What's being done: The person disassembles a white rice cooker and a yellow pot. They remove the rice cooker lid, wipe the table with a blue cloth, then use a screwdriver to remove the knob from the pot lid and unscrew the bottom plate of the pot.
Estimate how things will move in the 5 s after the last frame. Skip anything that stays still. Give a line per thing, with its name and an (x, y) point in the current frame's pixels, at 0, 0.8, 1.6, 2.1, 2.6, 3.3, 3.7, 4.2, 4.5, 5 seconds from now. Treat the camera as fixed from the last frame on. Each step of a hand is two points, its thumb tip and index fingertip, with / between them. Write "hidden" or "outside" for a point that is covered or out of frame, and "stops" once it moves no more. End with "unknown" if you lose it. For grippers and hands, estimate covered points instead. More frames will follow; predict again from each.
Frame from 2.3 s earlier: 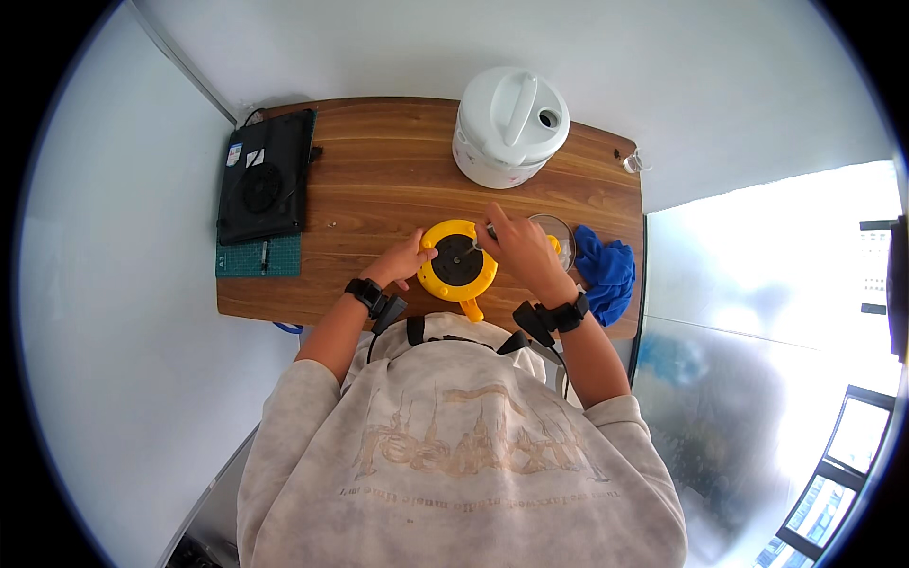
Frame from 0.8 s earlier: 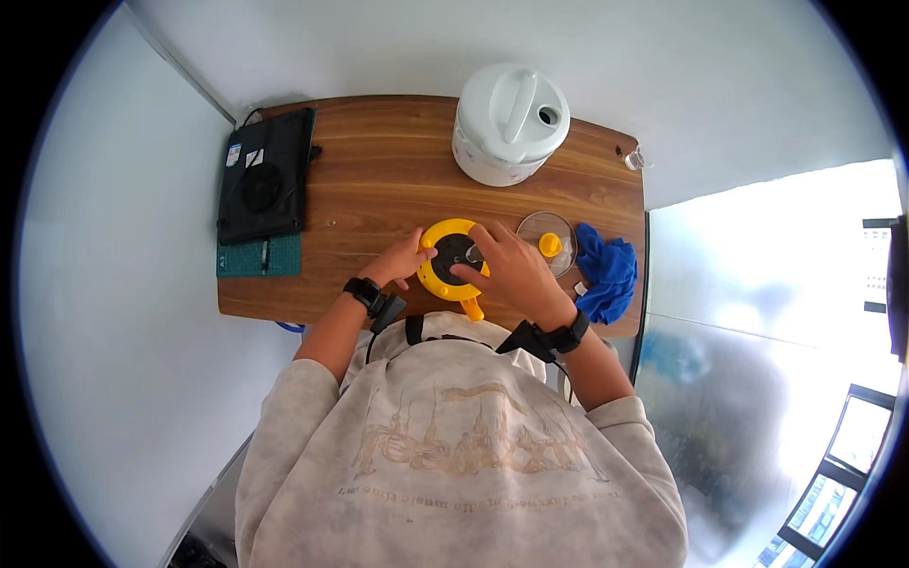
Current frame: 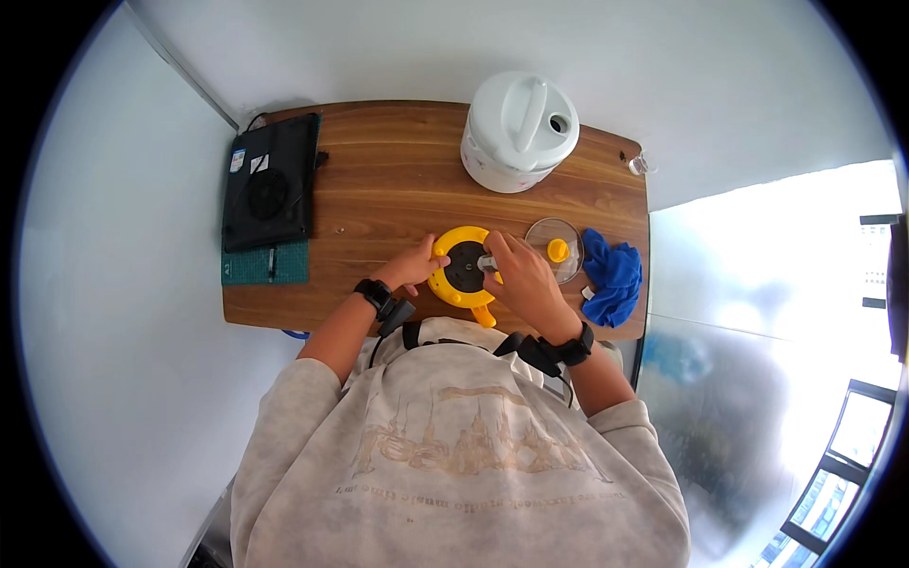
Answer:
screwdriver with gray and black handle: (487, 264) (494, 265) (493, 266) (489, 272) (488, 270) (497, 271) (508, 271) (524, 273) stops
left hand: (449, 259)/(434, 238) (455, 260)/(440, 239) (453, 259)/(438, 243) (454, 258)/(438, 243) (453, 259)/(437, 243) (448, 260)/(436, 233) (461, 271)/(467, 263) (470, 269)/(466, 266) stops
right hand: (477, 270)/(492, 242) (485, 265)/(502, 247) (487, 268)/(498, 247) (485, 286)/(487, 262) (488, 285)/(490, 261) (506, 299)/(484, 281) (520, 296)/(502, 277) (542, 292)/(528, 274) stops

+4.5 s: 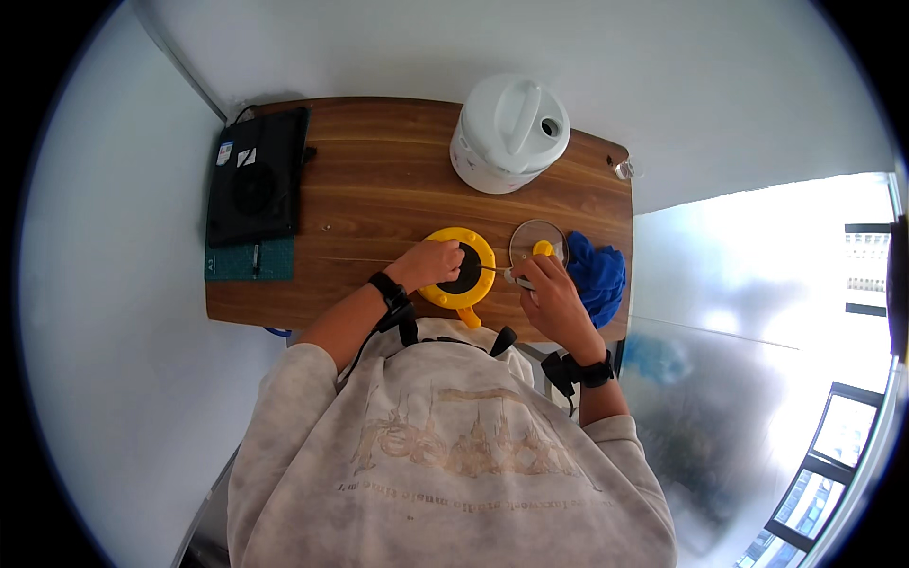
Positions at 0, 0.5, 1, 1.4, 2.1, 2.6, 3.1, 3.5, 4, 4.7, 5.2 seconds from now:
yellow electric pot: (457, 268) (457, 268) (457, 268) (457, 268) (457, 268) (457, 268) (453, 268) (450, 257) (445, 249) (452, 256) (455, 262)
screwdriver with gray and black handle: (513, 275) (513, 278) (511, 280) (495, 274) (490, 264) (505, 308) (500, 295) (495, 283) (489, 267) (512, 273) (520, 295)
round black bottom plate: (459, 268) (459, 268) (459, 268) (459, 268) (459, 268) (459, 268) (453, 268) (447, 252) (428, 228) (439, 236) (453, 254)
left hand: (455, 271)/(449, 267) (450, 271)/(446, 265) (445, 267)/(443, 262) (445, 264)/(451, 250) (442, 250)/(442, 248) (433, 239)/(423, 241) (433, 244)/(422, 234) (421, 232)/(411, 226) (404, 220)/(395, 225) (416, 231)/(403, 237) (427, 242)/(409, 242)
right hand: (529, 293)/(517, 275) (530, 294)/(519, 275) (525, 295)/(517, 277) (507, 289)/(499, 273) (493, 269)/(498, 253) (492, 311)/(486, 304) (480, 328)/(469, 316) (488, 313)/(476, 303) (473, 269)/(466, 263) (495, 277)/(487, 270) (506, 302)/(494, 291)

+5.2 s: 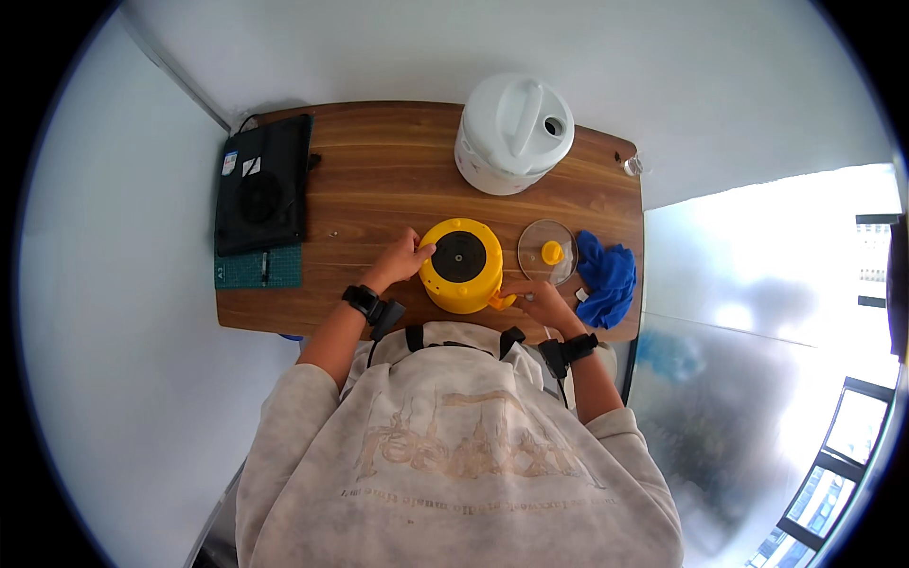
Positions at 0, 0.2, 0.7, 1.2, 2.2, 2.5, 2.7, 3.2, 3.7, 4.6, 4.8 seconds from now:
yellow electric pot: (462, 266) (461, 267) (465, 275) (466, 280) (466, 280) (466, 280) (466, 280) (466, 280) (467, 280) stops
screwdriver with gray and black handle: (528, 297) (529, 299) hidden hidden (599, 275) (598, 271) (563, 281) (533, 294) stops
round black bottom plate: (459, 257) (459, 259) (466, 269) (466, 278) (468, 278) (468, 278) (468, 278) (468, 278) (468, 278) (466, 286) (464, 286)
left hand: (434, 246)/(416, 246) (434, 248)/(416, 245) (439, 261)/(421, 254) (441, 270)/(424, 263) (395, 247)/(393, 241) (390, 253)/(390, 248) (389, 260)/(387, 253) (394, 256)/(389, 254) (446, 259)/(442, 238) (440, 315)/(467, 247) (439, 317)/(465, 247)
right hand: (514, 304)/(501, 293) (514, 305)/(501, 294) (517, 316)/(504, 305) (512, 318)/(503, 311) (597, 261)/(596, 263) (590, 257)/(594, 264) (563, 272)/(571, 270) (543, 287)/(545, 286) (540, 287)/(547, 283) (540, 299)/(544, 294) (542, 298)/(543, 292)

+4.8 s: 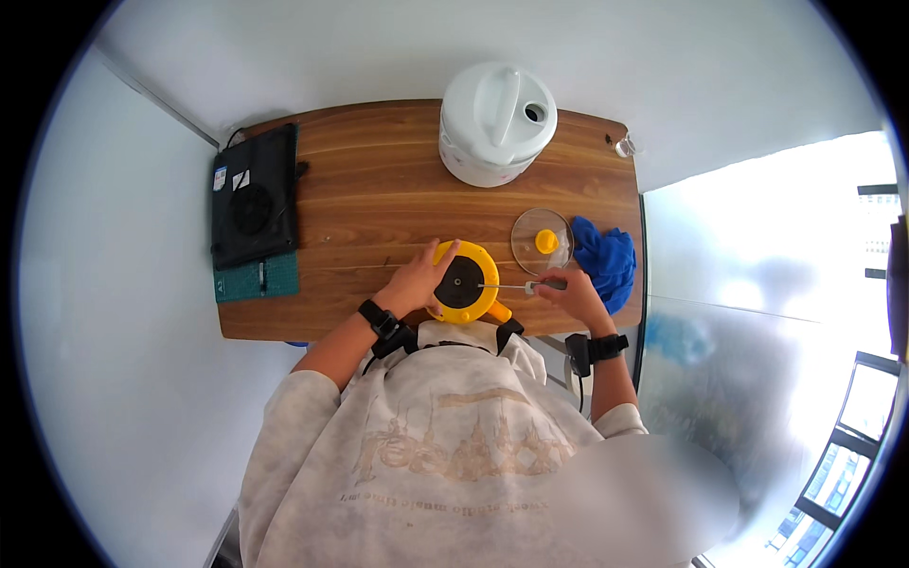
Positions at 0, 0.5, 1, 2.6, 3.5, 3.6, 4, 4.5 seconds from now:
screwdriver with gray and black handle: (533, 287) (529, 291) (524, 279) (541, 274) (533, 290) (532, 291) (534, 298) (534, 255)
round black bottom plate: (457, 281) (457, 288) (446, 260) (411, 223) (420, 233) stops
left hand: (436, 314)/(457, 242) (434, 297)/(459, 251) (430, 262)/(432, 240) (400, 231)/(403, 224) (436, 256)/(432, 241) (441, 260)/(436, 243) (442, 262)/(437, 241) (432, 263)/(421, 246)
right hand: (538, 289)/(539, 283) (536, 293)/(534, 287) (531, 281)/(529, 275) (554, 278)/(543, 274) (516, 291)/(512, 295) (515, 292)/(512, 296) (519, 302)/(514, 302) (517, 257)/(516, 249)

